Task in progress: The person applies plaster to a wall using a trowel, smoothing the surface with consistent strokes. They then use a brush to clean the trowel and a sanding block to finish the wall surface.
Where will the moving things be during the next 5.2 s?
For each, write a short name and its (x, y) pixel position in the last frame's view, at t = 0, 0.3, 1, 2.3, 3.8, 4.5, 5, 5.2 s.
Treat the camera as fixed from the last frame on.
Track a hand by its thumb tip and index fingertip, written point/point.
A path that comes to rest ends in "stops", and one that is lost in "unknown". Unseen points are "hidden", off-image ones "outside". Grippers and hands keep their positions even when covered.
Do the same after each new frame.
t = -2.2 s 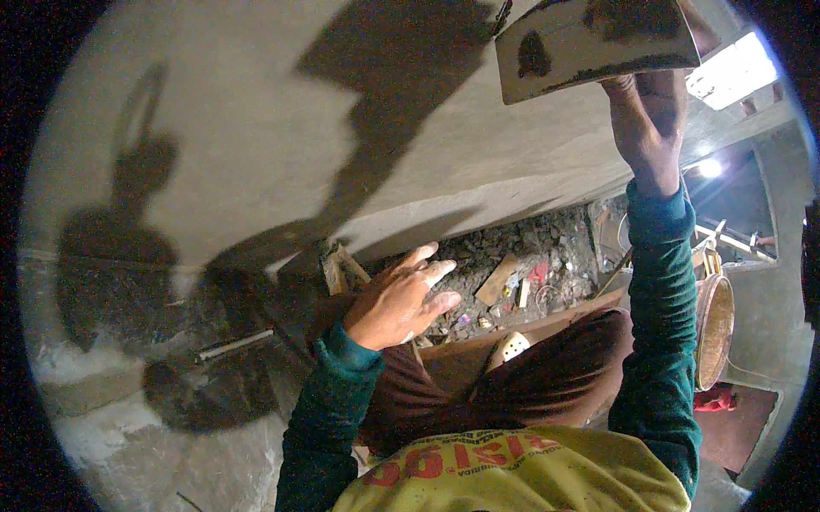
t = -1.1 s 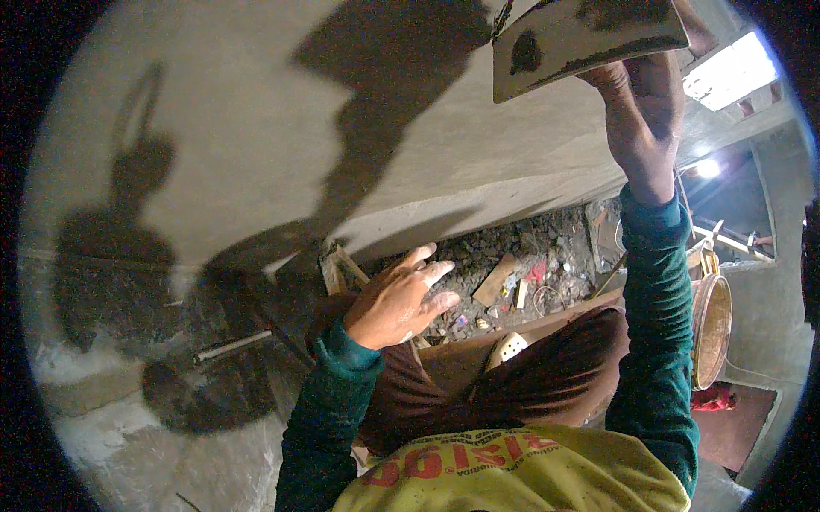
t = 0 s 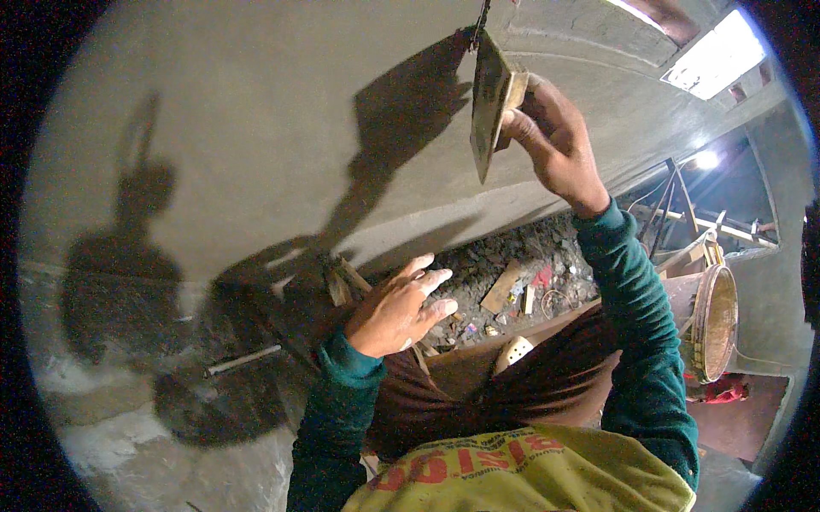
flat rectangular plastering trowel: (493, 105) (437, 95) (378, 133) (505, 98) (502, 101) (504, 98) (517, 108) (501, 101)
left hand: (450, 307)/(443, 273) (449, 308)/(443, 276) (441, 313)/(430, 284) (441, 312)/(433, 278) stops
right hand: (503, 114)/(495, 86) (449, 120)/(470, 92) (400, 154)/(417, 124) (549, 117)/(516, 69) (555, 122)/(523, 80) (545, 109)/(508, 81) (565, 129)/(536, 89) (555, 122)/(522, 87)

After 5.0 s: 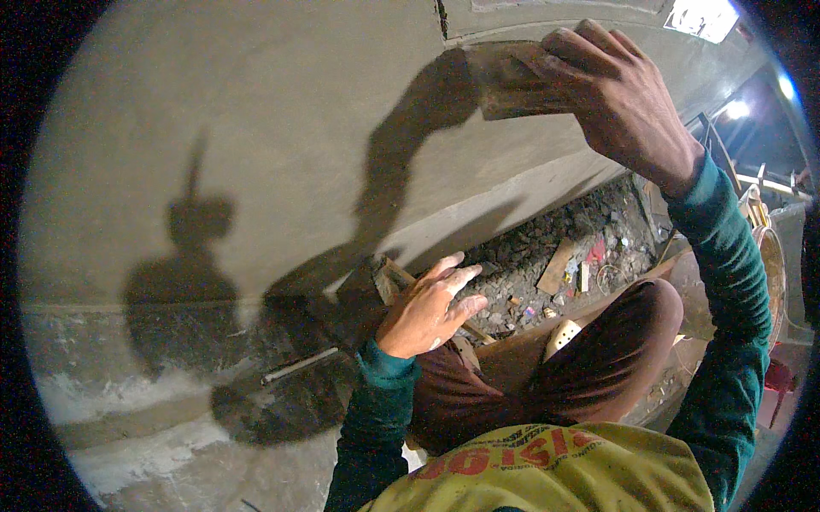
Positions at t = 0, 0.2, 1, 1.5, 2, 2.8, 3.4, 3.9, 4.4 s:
flat rectangular plastering trowel: (523, 79) (504, 76) (509, 73) (590, 59) (533, 165) (519, 201) (517, 179) (516, 159) (531, 164)
left hand: (482, 304)/(473, 268) (482, 303)/(473, 268) (483, 304)/(473, 268) (481, 302)/(471, 268) (493, 281)/(484, 251) (514, 216)/(503, 192) (502, 193)/(501, 176) (506, 168)/(497, 149) (525, 177)/(518, 156)
right hand: (579, 93)/(537, 55) (568, 88)/(522, 57) (561, 78)/(516, 55) (630, 70)/(595, 35) (568, 164)/(549, 130) (693, 275)/(687, 252) (790, 310)/(797, 296) (738, 290)/(736, 285) (662, 335)/(662, 323)

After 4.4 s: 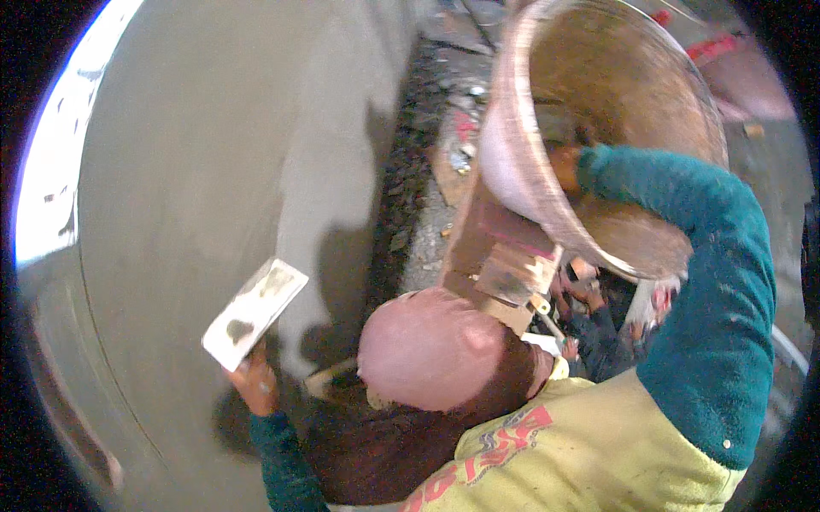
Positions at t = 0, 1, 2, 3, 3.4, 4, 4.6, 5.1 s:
flat rectangular plastering trowel: (255, 314) (329, 245) (336, 260) (344, 282) (313, 263) (313, 257) (319, 249) (228, 326)
orange-handled paintbrush: hidden (498, 186) (361, 220) (388, 164) (360, 260) (363, 246) (387, 197) (711, 113)
left hand: (259, 337)/(243, 324) (319, 262)/(305, 244) (327, 278)/(322, 260) (333, 295)/(333, 280) (324, 281)/(313, 277) (325, 276)/(310, 272) (335, 269)/(310, 272) (246, 339)/(238, 329)
right hand: (570, 186)/(561, 173) (509, 219)/(487, 161) (377, 226)/(363, 208) (385, 146)/(389, 156) (379, 264)/(364, 251) (375, 258)/(364, 249) (402, 201)/(392, 190) (701, 111)/(710, 85)

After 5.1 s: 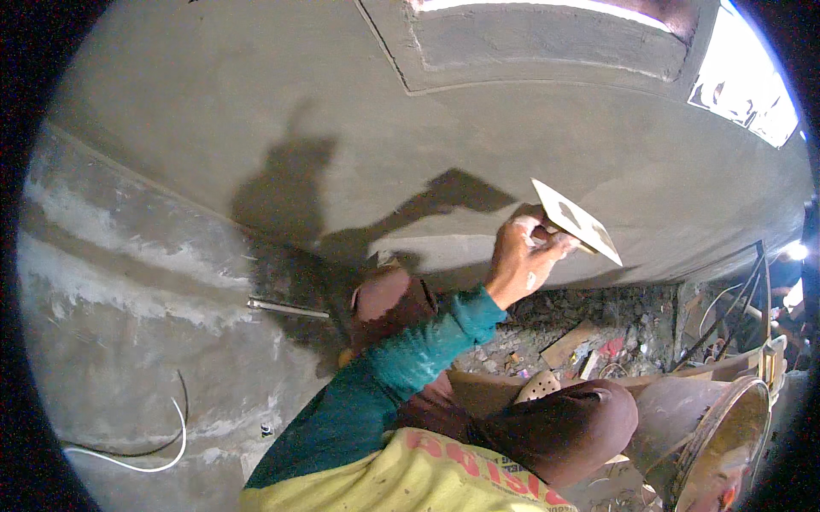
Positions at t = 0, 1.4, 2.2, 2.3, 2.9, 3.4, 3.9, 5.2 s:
flat rectangular plastering trowel: (575, 223) (464, 60) (419, 45) (427, 44) (426, 47) (420, 100) (416, 137) (380, 123)
left hand: (570, 243)/(566, 230) (438, 248)/(430, 210) (392, 194)/(395, 181) (389, 190)/(393, 178) (381, 189)/(387, 175) (351, 199)/(357, 180) (324, 202)/(327, 184) (323, 209)/(329, 191)

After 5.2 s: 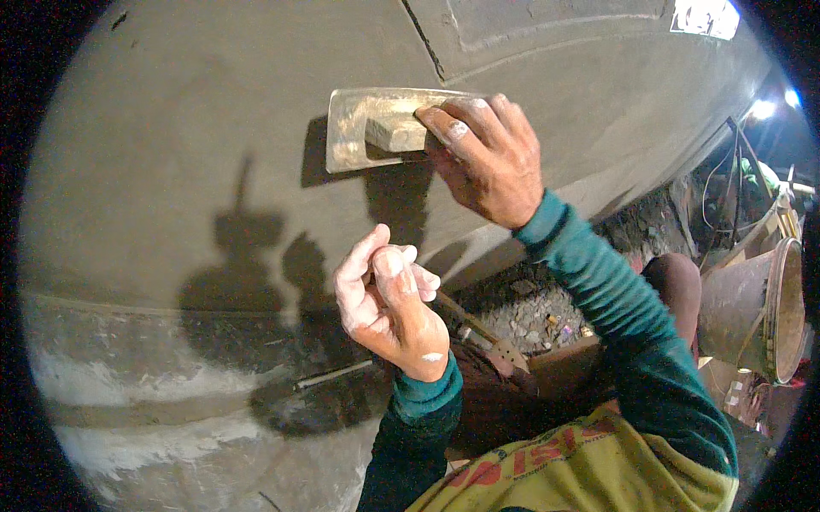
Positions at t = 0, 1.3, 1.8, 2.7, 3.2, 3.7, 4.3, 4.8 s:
flat rectangular plastering trowel: (391, 128) (470, 136) (466, 184) (483, 96) (585, 62) (500, 101) (611, 53) (714, 180)
left hand: (381, 252)/(371, 227) (371, 262)/(364, 236) (376, 255)/(366, 228) (392, 242)/(384, 217) (391, 243)/(380, 219) (383, 249)/(377, 228) (397, 231)/(395, 216) (479, 105)/(454, 76)
right hand: (446, 154)/(433, 118) (510, 159)/(485, 145) (500, 193)/(477, 179) (535, 90)/(501, 59) (627, 68)/(603, 33) (557, 102)/(517, 70) (659, 68)/(640, 41) (723, 189)/(717, 175)

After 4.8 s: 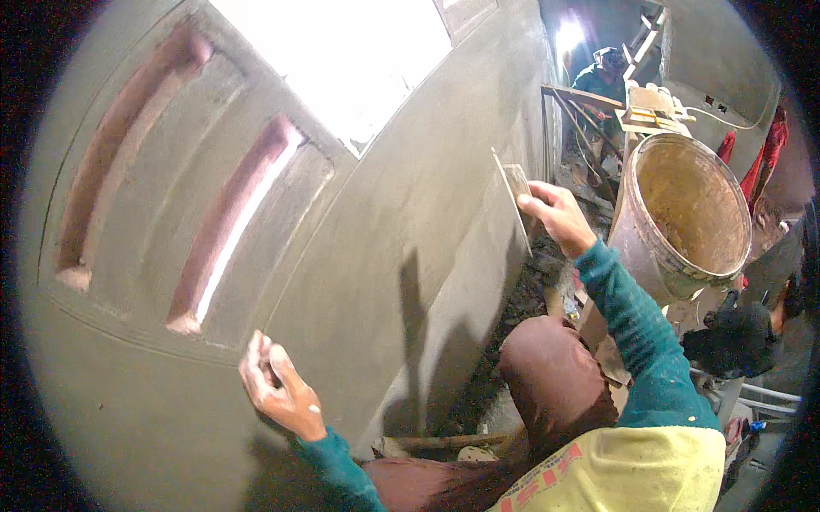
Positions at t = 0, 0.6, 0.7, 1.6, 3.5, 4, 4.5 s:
flat rectangular plastering trowel: (514, 198) (675, 192) (679, 207) (678, 189) hidden hidden hidden
left hand: (274, 348)/(257, 335) (258, 267)/(236, 250) (263, 258)/(239, 243) (270, 244)/(245, 235) (279, 209)/(244, 211) (219, 230)/(204, 218) (215, 248)/(223, 219)
right hand: (524, 199)/(517, 189) (690, 194)/(693, 190) (686, 205)/(693, 203) (686, 195)/(690, 193) unknown

